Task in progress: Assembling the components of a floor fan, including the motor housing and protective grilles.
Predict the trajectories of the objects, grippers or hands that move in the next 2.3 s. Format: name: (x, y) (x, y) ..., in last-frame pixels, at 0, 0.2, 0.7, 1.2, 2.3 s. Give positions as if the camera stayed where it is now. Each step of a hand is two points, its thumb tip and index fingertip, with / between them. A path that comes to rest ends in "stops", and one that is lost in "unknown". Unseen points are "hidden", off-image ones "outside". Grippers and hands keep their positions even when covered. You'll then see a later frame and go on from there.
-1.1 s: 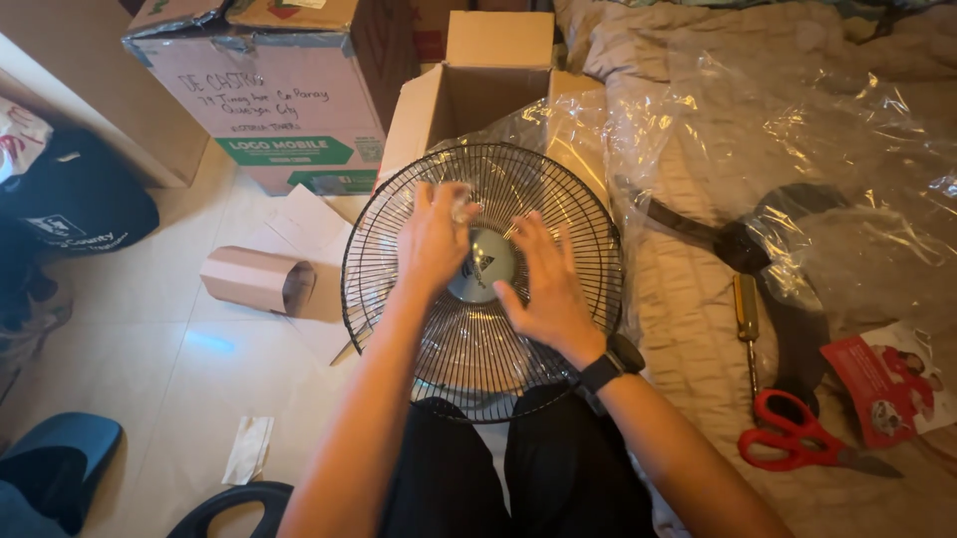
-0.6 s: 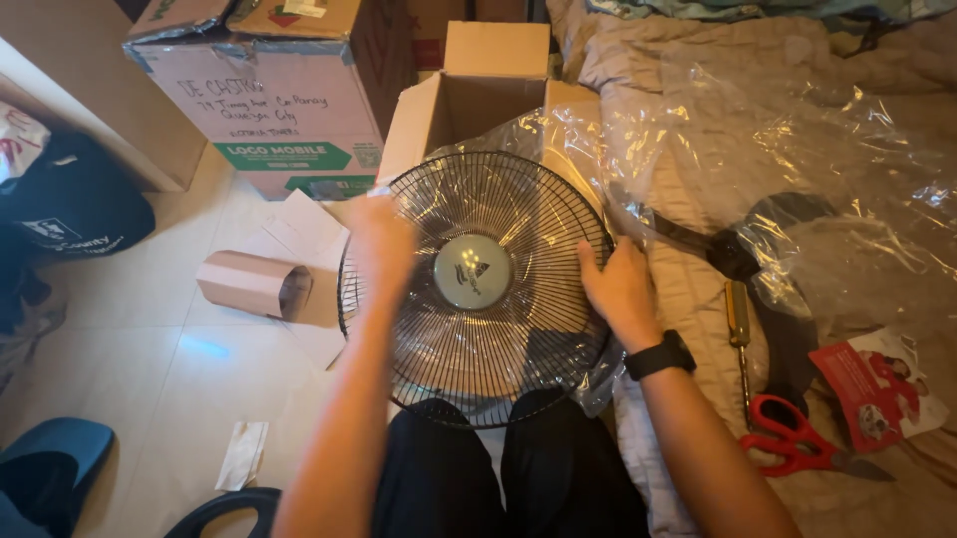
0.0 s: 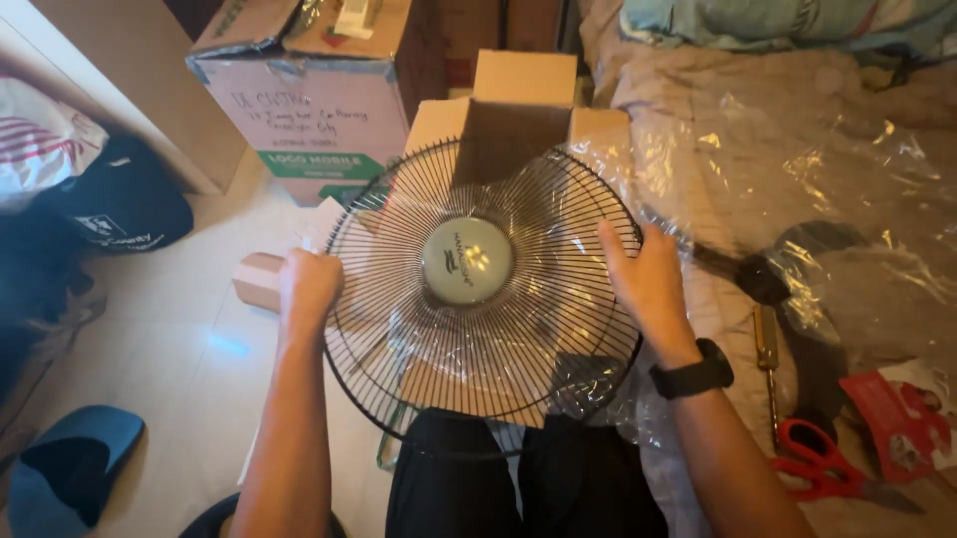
round black wire fan grille: (473, 275) (469, 216) (477, 259) (485, 272) (555, 275)
left hand: (321, 254)/(311, 263) (253, 191)/(259, 204) (279, 225)/(306, 205) (290, 227)/(307, 251) (834, 321)/(834, 286)
right hand: (603, 223)/(630, 231) (665, 172)/(662, 168) (638, 222)/(639, 188) (633, 248)/(626, 227) (810, 282)/(788, 276)

